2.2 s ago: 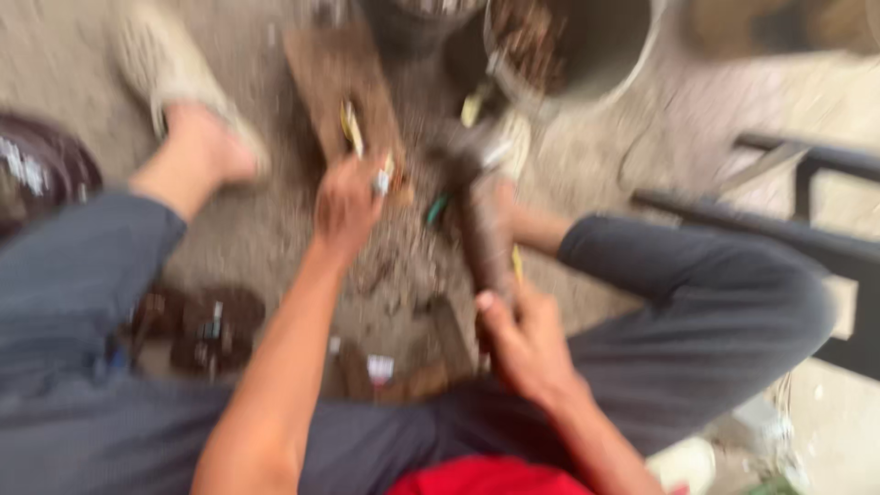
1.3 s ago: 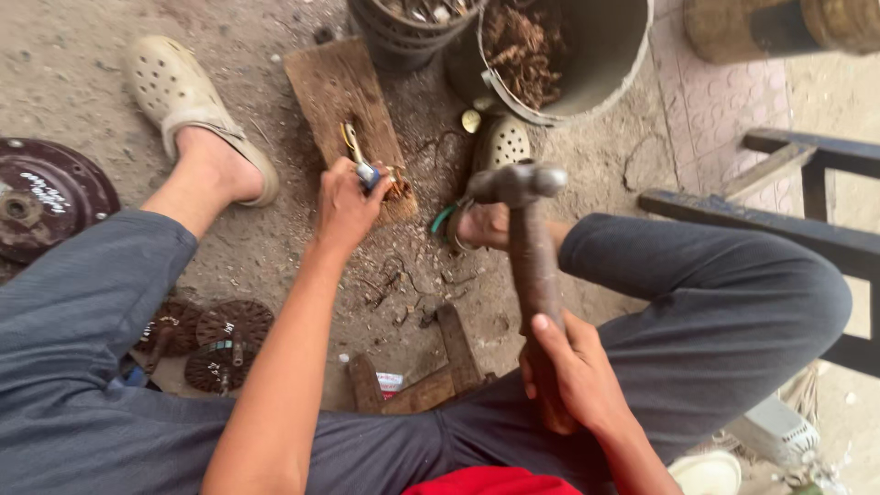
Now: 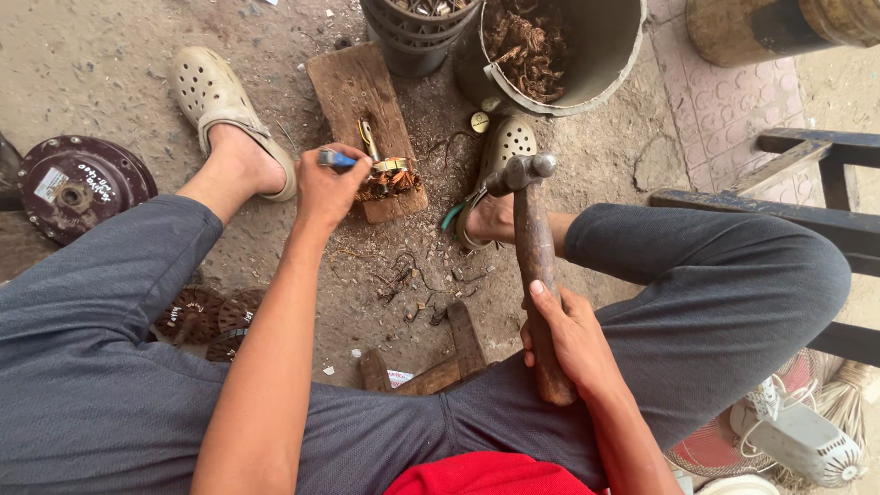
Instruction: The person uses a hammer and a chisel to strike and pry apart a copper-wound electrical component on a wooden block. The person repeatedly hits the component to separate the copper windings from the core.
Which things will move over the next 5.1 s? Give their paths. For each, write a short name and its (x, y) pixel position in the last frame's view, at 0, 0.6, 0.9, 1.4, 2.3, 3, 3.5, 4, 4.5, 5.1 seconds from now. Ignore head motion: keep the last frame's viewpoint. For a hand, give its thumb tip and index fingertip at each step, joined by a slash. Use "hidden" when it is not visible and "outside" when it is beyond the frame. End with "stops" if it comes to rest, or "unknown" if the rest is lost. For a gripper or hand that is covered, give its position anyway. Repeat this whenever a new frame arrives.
ball-peen hammer with wooden handle: (535, 254) (529, 252) (526, 250) (468, 253) (452, 215) (544, 231) (528, 238) (513, 236) (515, 249) (519, 262)
blue-handled chisel: (344, 161) (347, 160) (362, 161) (386, 189) (396, 179) (369, 171) (361, 122) (365, 141) (370, 165) (403, 178)
copper-wound stator with shaft: (385, 173) (385, 173) (385, 173) (385, 173) (385, 173) (385, 173) (385, 173) (385, 173) (385, 173) (405, 182)
left hand: (366, 161)/(365, 161) (367, 164)/(365, 158) (378, 167)/(373, 163) (403, 195)/(383, 157) (409, 189)/(387, 153) (387, 157)/(389, 149) (363, 104)/(362, 119) (315, 72)/(306, 101) (390, 162)/(362, 152) (412, 168)/(395, 163)
right hand: (536, 284)/(527, 312) (526, 282)/(524, 311) (522, 282)/(525, 311) (476, 311)/(491, 290) (458, 259)/(476, 240) (540, 274)/(535, 291) (525, 265)/(522, 288) (511, 261)/(517, 285) (513, 283)/(523, 306) (523, 297)/(530, 314)

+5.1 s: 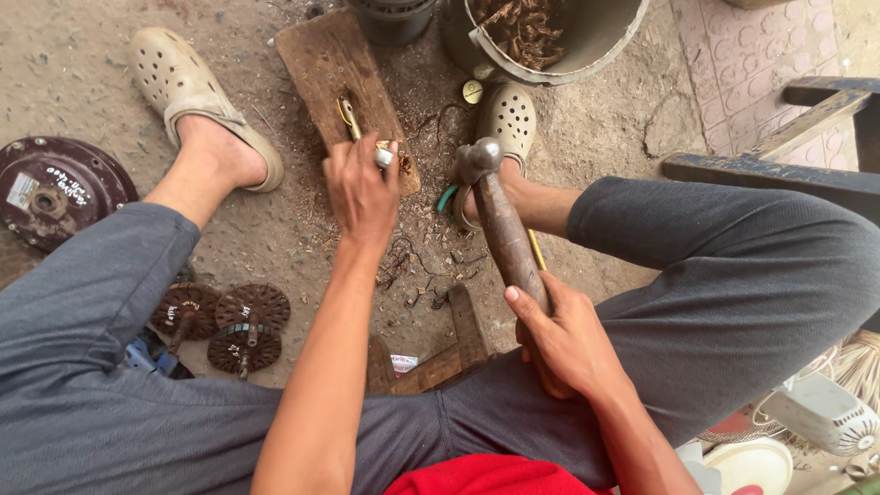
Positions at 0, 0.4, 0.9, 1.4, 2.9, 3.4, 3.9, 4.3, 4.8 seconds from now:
ball-peen hammer with wooden handle: (509, 247) (509, 244) (452, 215) (513, 208) (471, 152) (455, 146) stops
blue-handled chisel: (384, 158) (374, 160) (395, 172) (391, 151) (274, 158) (428, 189) (406, 158) (385, 147) (381, 155)
copper-wound stator with shaft: (388, 161) (373, 158) (373, 158) (373, 158) (373, 158) (373, 158) (373, 158) (378, 150) (366, 149)
left hand: (392, 147)/(374, 142) (388, 146)/(376, 128) (394, 154)/(377, 116) (395, 157)/(378, 131) (278, 142)/(299, 143) (419, 198)/(412, 197) (318, 121)/(327, 118) (351, 119)/(355, 120) (347, 119)/(351, 119)
right hand: (509, 289)/(519, 305) (508, 289)/(527, 300) (459, 257)/(479, 256) (457, 263)/(473, 266) (457, 178)/(482, 183) (425, 185)/(436, 192) (411, 162)/(415, 150) (388, 131)/(384, 131) (385, 150)/(397, 153)

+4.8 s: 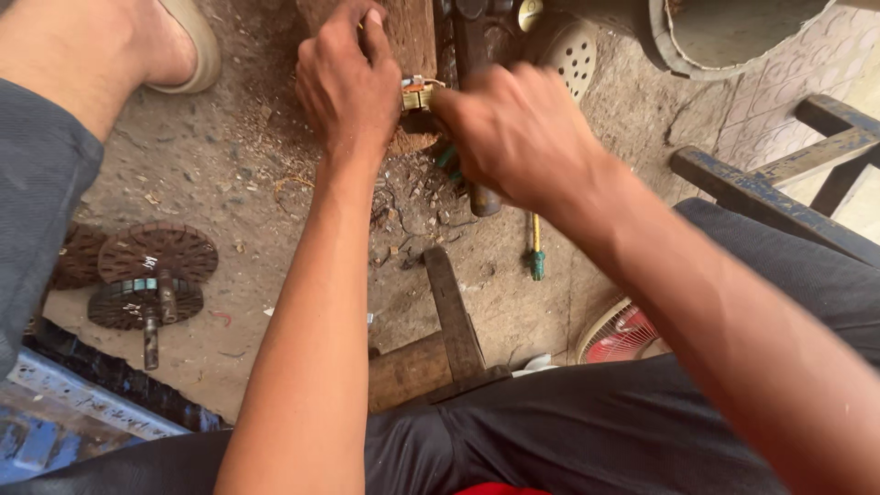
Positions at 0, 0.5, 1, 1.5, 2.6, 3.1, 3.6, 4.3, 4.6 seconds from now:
ball-peen hammer with wooden handle: (472, 69) (472, 69) (472, 69) (472, 69) (472, 69) (472, 69) (472, 69) (504, 142) (580, 300)
blue-handled chisel: (437, 121) (440, 139) (413, 121) (394, 128) (421, 146) (402, 120) (383, 95) (431, 160) (442, 141)
copper-wound stator with shaft: (410, 96) (384, 105) (387, 98) (385, 88) (404, 103) (394, 120) (426, 121) (458, 139) (447, 137)
left hand: (371, 13)/(375, 14) outside/(338, 8) outside/(348, 10) outside/(333, 14) outside/(355, 33) (340, 24)/(349, 23) (447, 154)/(452, 123) (434, 166)/(458, 102) (442, 156)/(459, 92)
right hand: (449, 117)/(464, 126) (462, 160)/(451, 132) (428, 113)/(434, 142) (413, 128)/(418, 148) (442, 168)/(437, 144) (390, 165)/(390, 108) (428, 114)/(461, 63) (492, 156)/(490, 181) (584, 398)/(533, 352)

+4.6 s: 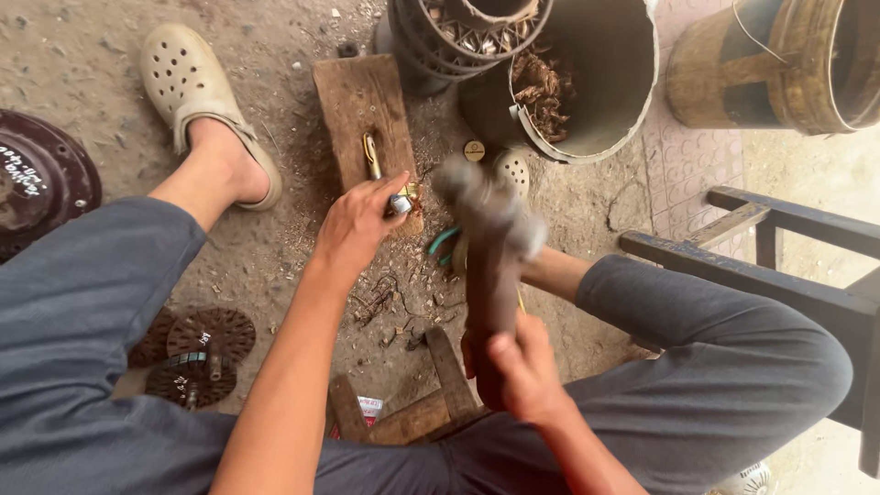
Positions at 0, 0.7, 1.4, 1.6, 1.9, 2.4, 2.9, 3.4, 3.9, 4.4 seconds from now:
ball-peen hammer with wooden handle: (492, 282) (493, 289) (511, 300) (501, 298) (490, 292) (484, 281) (461, 220) (426, 218) stops
blue-handled chisel: (399, 203) (389, 198) (385, 199) (397, 196) (402, 195) (332, 132) (387, 225) (428, 228) (407, 222) (395, 232)
left hand: (401, 214)/(406, 172) (398, 211)/(395, 183) (400, 204)/(406, 181) (399, 206)/(391, 173) (403, 202)/(391, 167) (364, 132)/(361, 152) (374, 238)/(352, 243) (369, 229)/(369, 206) (363, 189)/(365, 179) (364, 195)/(366, 181)
right hand: (483, 318)/(460, 315) (497, 324)/(487, 342) (532, 327)/(512, 348) (520, 333)/(515, 348) (515, 338)/(502, 339) (486, 297)/(482, 317) (461, 251)/(477, 238) (431, 243)/(426, 231) (412, 232)/(405, 221) (398, 250)/(398, 238)

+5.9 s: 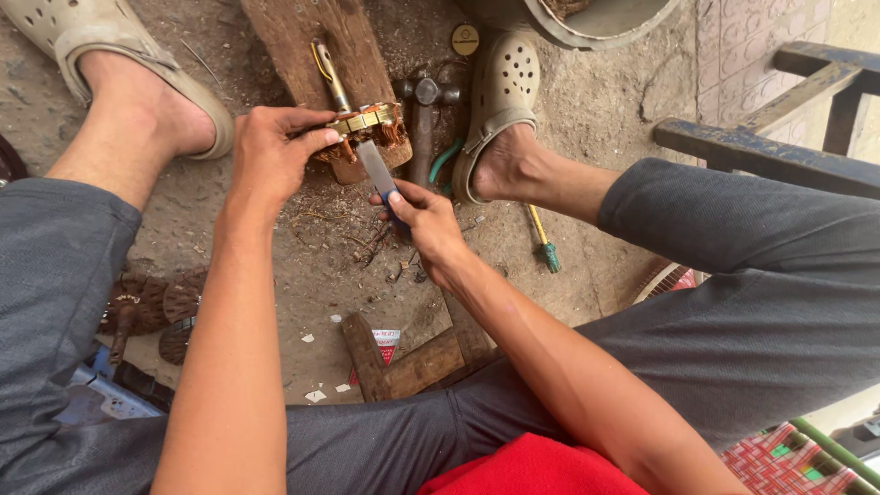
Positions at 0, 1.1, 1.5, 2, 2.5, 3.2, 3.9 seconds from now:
ball-peen hammer with wooden handle: (421, 144) (421, 144) (421, 144) (421, 144) (421, 144) (432, 148) (532, 248)
blue-handled chisel: (386, 188) (387, 157) (373, 156) hidden hidden (383, 164) (380, 157)
copper-wound stator with shaft: (357, 125) (360, 124) (358, 129) (357, 132) (375, 115) (402, 90) (378, 173)
left hand: (340, 132)/(334, 105) (342, 132)/(336, 107) (342, 132)/(335, 110) (347, 133)/(340, 113) (356, 138)/(359, 132) (363, 154)/(403, 92) (368, 170)/(384, 133)
right hand: (390, 194)/(379, 181) (407, 193)/(393, 154) (400, 187)/(382, 156) (381, 159)/(380, 153) unknown

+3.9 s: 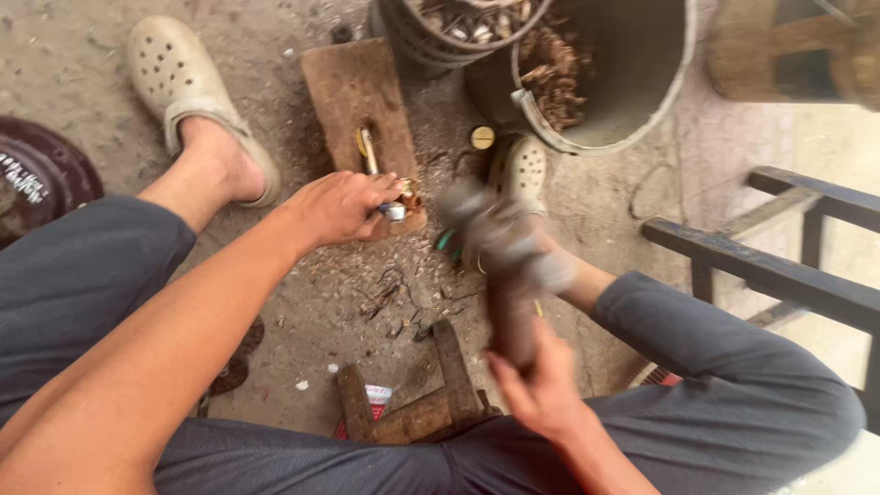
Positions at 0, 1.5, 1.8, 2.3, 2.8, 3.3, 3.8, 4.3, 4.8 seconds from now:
ball-peen hammer with wooden handle: (510, 296) (483, 281) (483, 265) (519, 274) (557, 275) (535, 315) (531, 323) (535, 319) (453, 298)
blue-handled chisel: (390, 210) (393, 233) (394, 229) (403, 210) (396, 192) (365, 157) (363, 190) (373, 196) hidden
copper-wound stator with shaft: (399, 194) (399, 194) (399, 194) (399, 194) (399, 194) (399, 194) (399, 194) (392, 195) (378, 196)
left hand: (379, 220)/(397, 192) (401, 215)/(416, 200) (392, 218)/(407, 201) (403, 220)/(409, 212) (402, 207)/(397, 201) (387, 185)/(372, 180) (379, 193)/(377, 184) (384, 192)/(371, 176) (380, 204)/(373, 172)
right hand: (488, 346)/(505, 317) (509, 336)/(518, 306) (511, 327)/(520, 300) (499, 329)/(512, 304) (534, 357)/(543, 351) (519, 375)/(523, 379) (517, 382)/(522, 386) (520, 377)/(524, 381) (470, 365)/(491, 317)

